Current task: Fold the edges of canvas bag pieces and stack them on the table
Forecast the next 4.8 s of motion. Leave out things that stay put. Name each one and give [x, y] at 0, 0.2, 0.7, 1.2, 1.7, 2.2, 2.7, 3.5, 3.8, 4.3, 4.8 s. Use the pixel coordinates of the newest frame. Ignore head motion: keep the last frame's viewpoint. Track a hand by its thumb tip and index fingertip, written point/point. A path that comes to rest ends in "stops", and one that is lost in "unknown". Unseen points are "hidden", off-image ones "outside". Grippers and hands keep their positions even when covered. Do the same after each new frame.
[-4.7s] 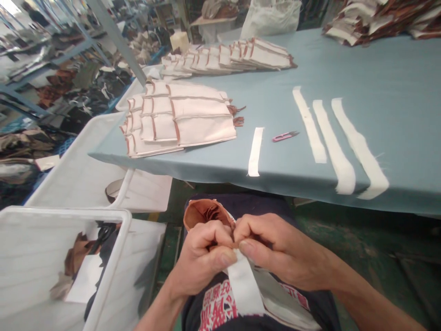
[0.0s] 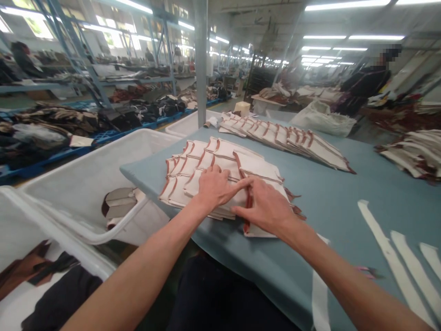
cream canvas bag piece with brown lining: [264, 188] [270, 195] [270, 197] [273, 201] [279, 203] [316, 297] hidden hidden hidden hidden hidden
left hand: [249, 180]/[228, 176] [247, 176]/[229, 177] [236, 185]/[229, 176] [253, 180]/[229, 175] [236, 181]/[229, 177] [237, 184]/[234, 177] unknown
right hand: [238, 205]/[246, 182] [248, 213]/[256, 187] [264, 233]/[255, 200] [242, 207]/[258, 191] [263, 169]/[269, 163] unknown

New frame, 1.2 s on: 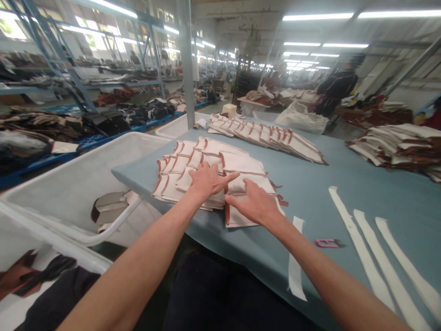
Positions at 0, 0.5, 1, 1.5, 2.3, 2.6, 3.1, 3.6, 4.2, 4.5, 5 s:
cream canvas bag piece with brown lining: [252, 188] [257, 191] [278, 253] hidden outside outside outside outside outside outside outside
left hand: [235, 173]/[216, 171] [221, 176]/[215, 172] [222, 177]/[219, 172] unknown
right hand: [227, 197]/[241, 183] [244, 163]/[249, 158] unknown

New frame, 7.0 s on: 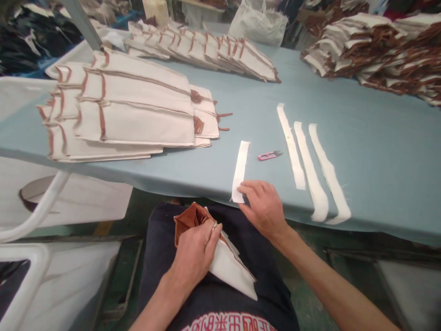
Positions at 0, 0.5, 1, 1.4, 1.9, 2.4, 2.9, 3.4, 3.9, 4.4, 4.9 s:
cream canvas bag piece with brown lining: [219, 253] [219, 241] [257, 268] [234, 283] [229, 329] outside outside [207, 310] [213, 303] [221, 328] [210, 326]
short white fabric strip: [240, 171] [240, 169] [264, 225] [240, 234] [248, 311] [232, 306] [235, 306] [230, 265] [245, 296] [239, 298] [228, 291]
left hand: [218, 227]/[215, 241] [219, 213]/[216, 209] [256, 226]/[258, 203] [231, 234]/[235, 233] [234, 277]/[238, 290] [232, 311]/[250, 319] [235, 306]/[246, 302] [172, 288]/[188, 320] [204, 293]/[210, 310] [216, 290]/[227, 321] [204, 289]/[208, 324]
right hand: [240, 197]/[237, 192] [249, 179]/[246, 186] [296, 216]/[273, 219] [270, 243]/[261, 243] [257, 268]/[248, 246] [232, 311]/[227, 326] [231, 314]/[233, 330] [228, 263]/[229, 271] [239, 287]/[244, 302] [235, 293]/[238, 308] [221, 288]/[225, 299]

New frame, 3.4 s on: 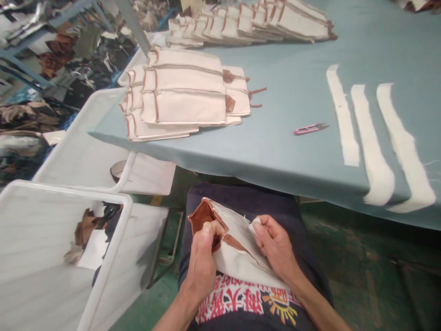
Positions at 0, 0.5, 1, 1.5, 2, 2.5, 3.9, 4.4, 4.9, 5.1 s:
cream canvas bag piece with brown lining: [234, 248] [239, 238] [244, 244] [235, 243] [235, 242] [237, 240] [239, 247] [237, 248] [235, 234] [235, 235]
short white fabric strip: [256, 226] [268, 240] [260, 233] [250, 230] [248, 230] [252, 230] [250, 244] [249, 236] [244, 232] [248, 244]
left hand: [208, 223]/[219, 250] [231, 229]/[237, 246] [241, 218]/[249, 243] [231, 218]/[234, 244] [231, 216]/[225, 242] [231, 214]/[232, 240] [233, 242]/[243, 258] [234, 231]/[240, 243] [232, 213]/[226, 231] [232, 210]/[228, 230]
right hand: [254, 222]/[255, 230] [262, 229]/[266, 244] [256, 221]/[259, 236] [245, 221]/[248, 231] [242, 220]/[247, 231] [246, 219]/[249, 227] [238, 235]/[248, 239] [241, 233]/[252, 236] [246, 234]/[254, 249] [258, 252]/[266, 277]

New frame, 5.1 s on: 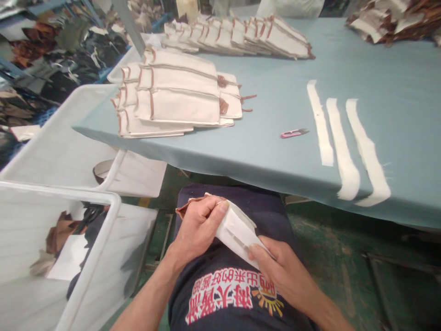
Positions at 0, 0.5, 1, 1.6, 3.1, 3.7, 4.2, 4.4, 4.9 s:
cream canvas bag piece with brown lining: [227, 226] [225, 244] [230, 254] [228, 235] [228, 235] [222, 235] [225, 242] [228, 240] [235, 238]
short white fabric strip: [240, 234] [253, 264] [254, 302] [247, 283] [247, 278] [239, 277] [242, 292] [247, 290] [251, 289]
left hand: [225, 202]/[221, 221] [238, 227]/[216, 241] [232, 231]/[231, 252] [224, 221]/[222, 237] [216, 221]/[223, 226] [210, 227]/[226, 224] [216, 222]/[215, 245] [227, 231]/[221, 240] [225, 228]/[211, 244]
right hand: [249, 243]/[256, 266] [288, 226]/[284, 215] [216, 252]/[231, 225] [238, 218]/[247, 231] [235, 221]/[248, 225] [228, 224]/[231, 228] [245, 231]/[240, 240] [248, 231]/[245, 243] [240, 226]/[243, 238]

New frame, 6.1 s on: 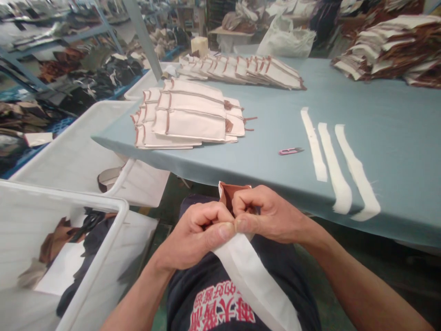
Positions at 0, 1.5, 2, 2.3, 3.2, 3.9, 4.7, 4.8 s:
cream canvas bag piece with brown lining: [241, 244] [239, 235] [280, 257] [269, 254] [242, 241] [244, 254] [255, 252] [257, 252]
short white fabric strip: [258, 280] [227, 276] hidden hidden hidden hidden hidden hidden
left hand: [239, 228]/[222, 241] [203, 204]/[183, 225] [247, 173]/[248, 204] [259, 195]/[261, 214] [239, 211]/[242, 220] [229, 213]/[230, 220] [237, 208]/[241, 213] [235, 210]/[245, 213]
right hand: [228, 227]/[250, 225] [266, 209]/[271, 217] [287, 209]/[301, 207] [273, 210]/[288, 209] [249, 207]/[258, 213] [248, 215]/[252, 218] [252, 207]/[253, 215] [250, 208]/[255, 218]

